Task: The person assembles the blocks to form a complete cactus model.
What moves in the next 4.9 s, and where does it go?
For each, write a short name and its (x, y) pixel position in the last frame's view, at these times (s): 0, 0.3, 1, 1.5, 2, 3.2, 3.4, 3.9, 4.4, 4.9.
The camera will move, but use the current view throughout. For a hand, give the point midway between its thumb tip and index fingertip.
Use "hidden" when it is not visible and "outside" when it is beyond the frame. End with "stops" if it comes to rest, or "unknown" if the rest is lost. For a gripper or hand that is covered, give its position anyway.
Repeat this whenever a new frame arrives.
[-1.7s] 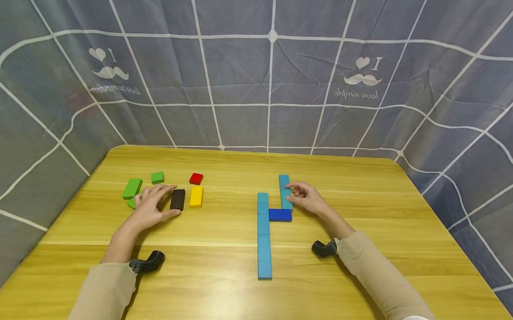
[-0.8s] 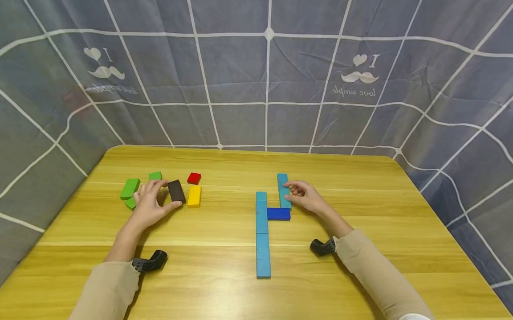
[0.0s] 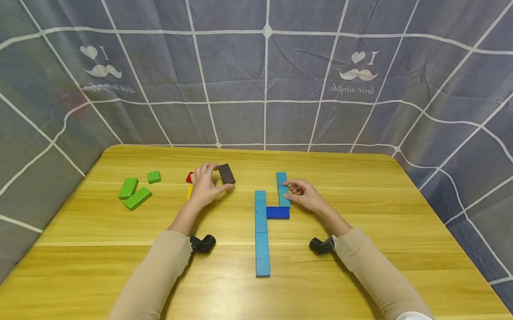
black rectangular block: (227, 174) (240, 174) (255, 177) (258, 180) stops
left hand: (224, 175) (238, 174) (253, 177) (253, 174) (255, 178) (248, 170) (244, 172) (215, 181) (191, 192) (191, 195)

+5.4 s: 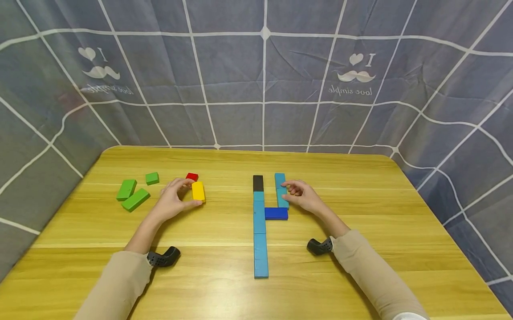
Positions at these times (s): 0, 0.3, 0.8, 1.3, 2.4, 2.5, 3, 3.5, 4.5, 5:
yellow rectangular block: (199, 192) (220, 181) (234, 171) (242, 167) (250, 166) (251, 166) (258, 167) stops
left hand: (195, 192) (216, 182) (231, 171) (239, 167) (251, 171) (252, 172) (257, 174) stops

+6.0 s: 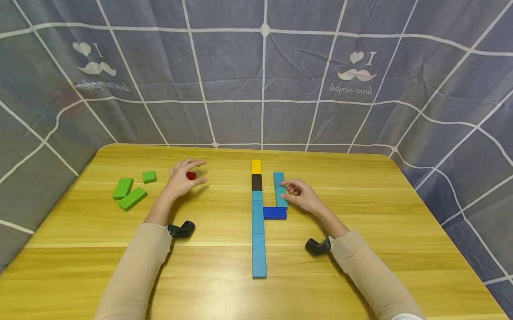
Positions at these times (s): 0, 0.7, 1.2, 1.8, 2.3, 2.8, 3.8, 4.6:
small red block: (191, 177) (190, 177) (208, 170) (233, 162) (240, 160) (242, 161) (249, 157) (256, 156)
left hand: (203, 171) (185, 176) (204, 171) (229, 161) (237, 160) (239, 159) (248, 160) (254, 160)

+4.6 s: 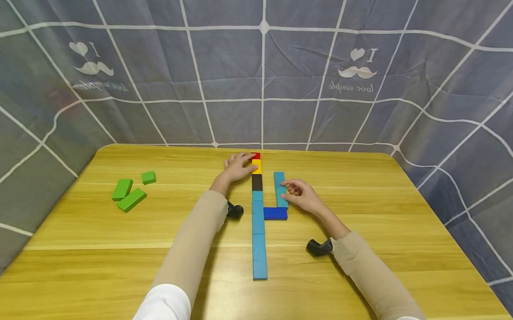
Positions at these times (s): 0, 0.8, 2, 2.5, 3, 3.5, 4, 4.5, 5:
green rectangular block: (131, 200) (131, 200) (131, 200) (131, 200) (132, 199) (142, 194) (210, 188) (238, 189) (241, 190)
left hand: (254, 159) (253, 158) (156, 187) (122, 202) (121, 205) (133, 201) (201, 191) (229, 190) (233, 192)

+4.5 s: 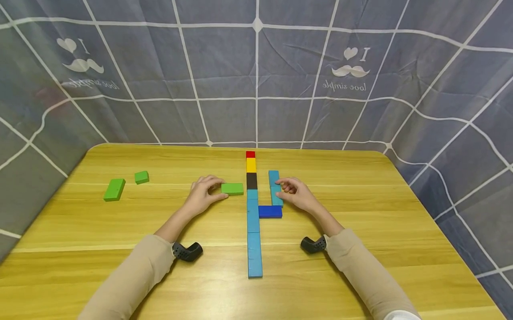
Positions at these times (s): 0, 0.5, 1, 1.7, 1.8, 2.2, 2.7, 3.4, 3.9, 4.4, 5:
green rectangular block: (115, 189) (115, 189) (115, 189) (115, 189) (115, 189) (115, 189) (115, 189) (117, 188) (132, 168) (196, 168) (224, 172)
left hand: (224, 189) (227, 191) (228, 191) (182, 170) (165, 168) (116, 175) (109, 186) (109, 189) (126, 171) (190, 169) (219, 172)

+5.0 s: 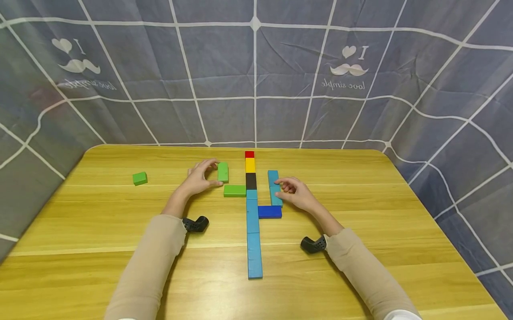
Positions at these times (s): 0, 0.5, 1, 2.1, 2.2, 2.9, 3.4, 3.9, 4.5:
small green square block: (140, 179) (140, 179) (140, 179) (140, 179) (140, 179) (140, 179) (140, 179) (139, 178) (150, 171)
left hand: (218, 173) (220, 172) (221, 171) (221, 174) (221, 172) (166, 165) (131, 176) (130, 177) (142, 170)

